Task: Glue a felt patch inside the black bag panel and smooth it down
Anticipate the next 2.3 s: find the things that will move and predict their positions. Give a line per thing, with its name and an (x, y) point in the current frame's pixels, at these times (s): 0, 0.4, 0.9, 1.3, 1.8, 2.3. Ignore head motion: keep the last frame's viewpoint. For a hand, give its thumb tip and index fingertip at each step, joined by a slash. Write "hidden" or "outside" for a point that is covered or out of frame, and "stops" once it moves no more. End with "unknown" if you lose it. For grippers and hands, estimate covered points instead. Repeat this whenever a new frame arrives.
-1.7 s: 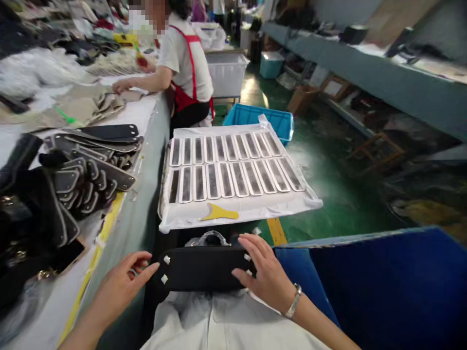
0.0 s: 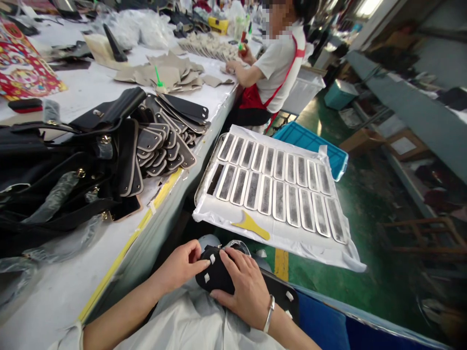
black bag with studded base panel: (237, 282) (241, 285) (244, 290) (249, 288) (248, 292) (252, 289)
left hand: (207, 261)/(196, 260) (210, 259)/(199, 261) (238, 312)/(249, 260) (242, 304)/(244, 264) (242, 317)/(249, 260) (255, 283)/(259, 267)
right hand: (215, 293)/(220, 252) (217, 299)/(227, 253) (238, 313)/(249, 266) (256, 317)/(263, 271) (250, 318)/(259, 269) (261, 280)/(262, 267)

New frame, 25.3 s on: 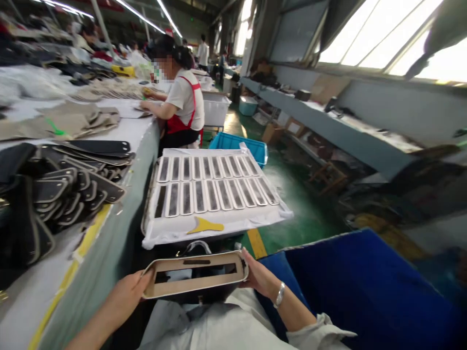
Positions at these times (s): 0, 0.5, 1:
left hand: (158, 272)/(156, 283) (155, 271)/(151, 287) (150, 270)/(143, 292)
right hand: (242, 253)/(235, 268) (247, 271)/(247, 280) (240, 259)/(245, 274)

